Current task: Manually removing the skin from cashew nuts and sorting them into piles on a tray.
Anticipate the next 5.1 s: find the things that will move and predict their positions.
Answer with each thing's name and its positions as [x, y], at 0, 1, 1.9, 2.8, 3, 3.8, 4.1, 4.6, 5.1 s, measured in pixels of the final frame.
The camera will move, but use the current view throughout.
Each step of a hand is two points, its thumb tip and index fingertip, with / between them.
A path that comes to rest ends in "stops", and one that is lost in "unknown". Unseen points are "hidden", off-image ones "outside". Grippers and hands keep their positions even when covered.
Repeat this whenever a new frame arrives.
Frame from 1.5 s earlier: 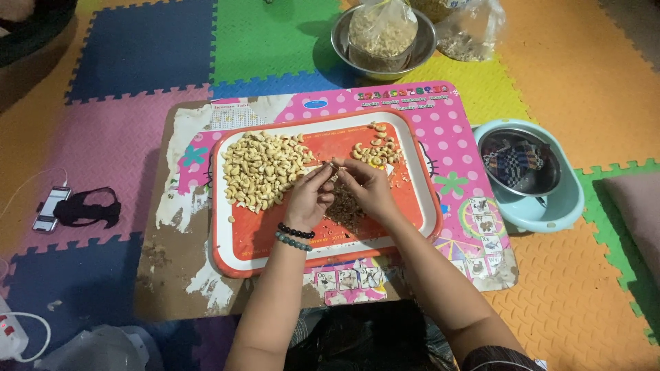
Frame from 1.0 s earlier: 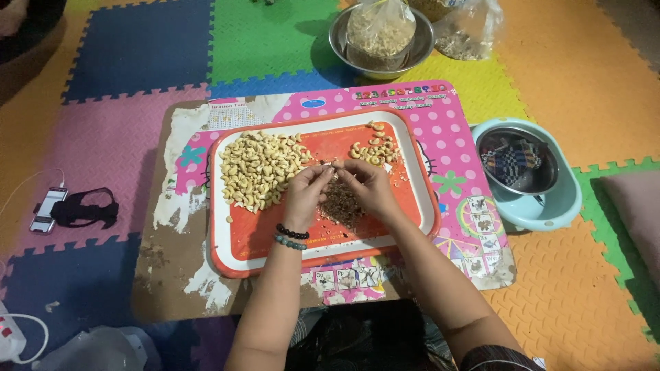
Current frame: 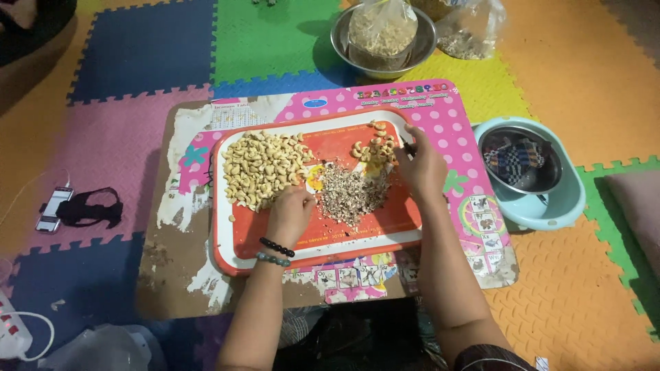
small dark-handled peeling knife: [408, 148] [367, 168] hidden hidden hidden hidden [401, 198] stops
cashew nut: hidden [350, 172] [336, 165] stops
left hand: [312, 203]/[312, 201] [345, 180]/[347, 170] [332, 171]/[331, 161] [332, 168]/[330, 162] [333, 168]/[330, 163] [337, 172]/[331, 164] [336, 173]/[330, 165] [337, 175]/[329, 164] [330, 169]/[330, 165]
right hand: [399, 152]/[408, 129] [348, 179]/[358, 143] [341, 174]/[340, 159] [342, 175]/[341, 165] [338, 175]/[338, 162] [337, 177]/[336, 163] [342, 173]/[338, 170] stops

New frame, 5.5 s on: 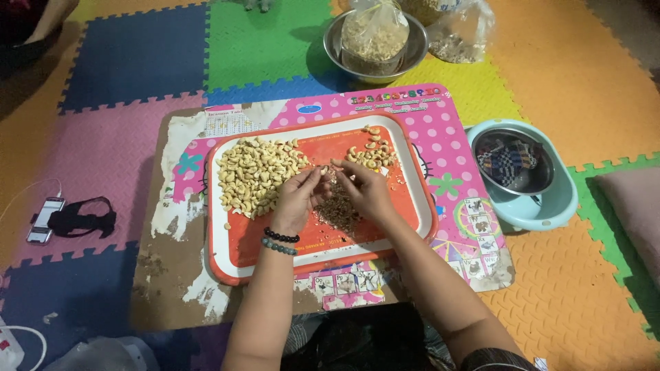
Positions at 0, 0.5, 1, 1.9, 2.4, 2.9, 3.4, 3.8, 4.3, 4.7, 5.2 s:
small dark-handled peeling knife: [349, 176] hidden hidden [394, 158] [372, 164] [359, 172] [341, 179] hidden hidden hidden hidden
left hand: [318, 168]/[324, 171] [320, 169]/[326, 173] [320, 170]/[325, 171] [295, 165]/[286, 151] [331, 182]/[333, 177] [328, 180]/[329, 173] [323, 173]/[323, 168] [323, 174]/[324, 170] [326, 178]/[325, 175] stops
right hand: [337, 174]/[335, 162] [331, 179]/[329, 166] [330, 180]/[328, 168] [384, 158]/[387, 131] [359, 170]/[361, 139] [339, 178]/[354, 137] [333, 187]/[331, 169] [335, 181]/[332, 166] [334, 184]/[332, 172] [343, 176]/[337, 165] [340, 180]/[339, 165]

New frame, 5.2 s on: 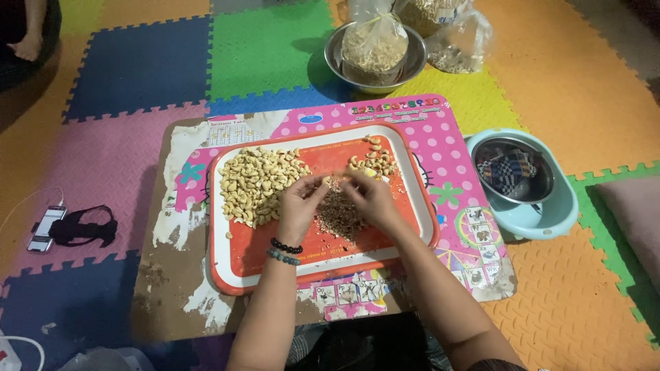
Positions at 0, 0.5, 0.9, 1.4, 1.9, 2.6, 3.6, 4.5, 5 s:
small dark-handled peeling knife: hidden [384, 171] [364, 178] [357, 182] [355, 183] [359, 181] [365, 178] [362, 183] [358, 185]
left hand: [328, 186]/[323, 178] [314, 181]/[315, 174] [339, 190]/[338, 179] [331, 182]/[328, 174] [337, 190]/[334, 181] [328, 184]/[326, 180] [330, 185]/[334, 182] [334, 185]/[337, 185] [335, 184]/[332, 185]
right hand: [340, 187]/[339, 173] [378, 182]/[379, 157] [345, 181]/[353, 155] [340, 185]/[341, 164] [337, 184]/[344, 158] [343, 181]/[353, 146] [347, 179]/[360, 144] [336, 198]/[349, 159] [335, 192]/[349, 154]

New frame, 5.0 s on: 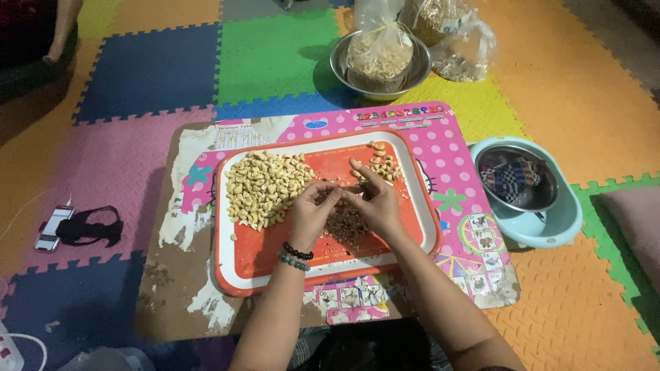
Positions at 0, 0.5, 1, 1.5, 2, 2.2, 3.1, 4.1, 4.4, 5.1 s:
small dark-handled peeling knife: [363, 189] [362, 187] [362, 187] [363, 186] [361, 194] [362, 194] [367, 187] [410, 205] [360, 190] [365, 185]
left hand: [340, 188]/[337, 188] [337, 189]/[338, 188] [337, 186]/[339, 185] [331, 186]/[335, 187] [331, 186]/[335, 187] [334, 184]/[337, 187] [343, 193]/[340, 185] [347, 204]/[350, 198] [338, 193]/[336, 184] [284, 181]/[283, 170]
right hand: [340, 196]/[354, 158] [342, 196]/[353, 163] [336, 194]/[354, 154] [342, 193]/[355, 160] [339, 194]/[356, 155] [340, 195]/[354, 161] [341, 193]/[358, 155] [361, 184]/[361, 156] [343, 197]/[350, 159] [348, 182]/[356, 157]

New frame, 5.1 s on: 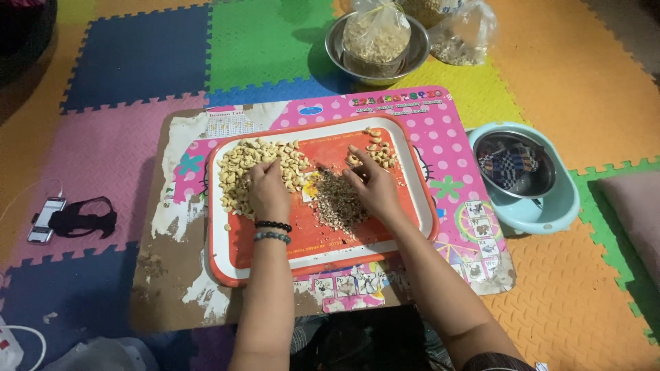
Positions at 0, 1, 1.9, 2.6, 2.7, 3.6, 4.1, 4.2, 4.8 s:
left hand: [280, 171]/[278, 160] [325, 181]/[322, 176] [327, 183]/[323, 182] [326, 179]/[323, 176] [325, 176]/[321, 172] [319, 176]/[323, 170] [325, 180]/[324, 172] stops
right hand: [344, 172]/[352, 145] [332, 183]/[332, 171] [333, 186]/[330, 175] [336, 181]/[334, 171] [333, 185]/[332, 174] stops

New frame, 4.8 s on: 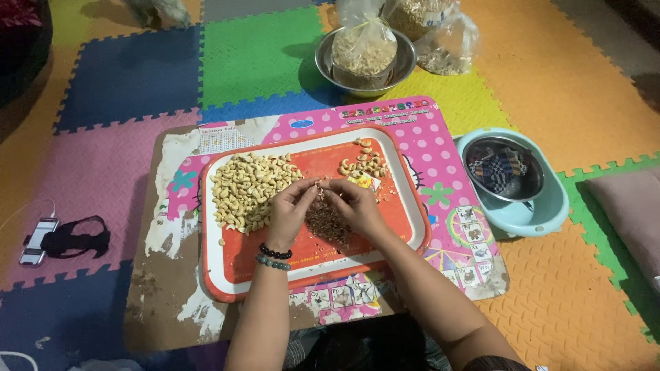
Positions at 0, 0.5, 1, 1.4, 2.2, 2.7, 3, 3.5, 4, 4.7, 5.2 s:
cashew nut: [319, 183] [319, 182] [303, 182] hidden hidden hidden hidden hidden hidden hidden hidden
left hand: [316, 188]/[318, 179] [315, 186]/[316, 179] [300, 183]/[302, 175] [295, 180]/[294, 172] [313, 194]/[316, 187] [317, 188]/[316, 180] [318, 186]/[315, 178] [317, 186]/[316, 178] stops
right hand: [326, 192]/[323, 185] [324, 190]/[323, 180] [331, 187]/[329, 177] [337, 180]/[332, 168] [324, 179]/[321, 163] [327, 178]/[321, 163] [329, 188]/[325, 174] [328, 192]/[324, 175] [331, 190]/[327, 180] [327, 188]/[325, 174] [328, 186]/[325, 180]

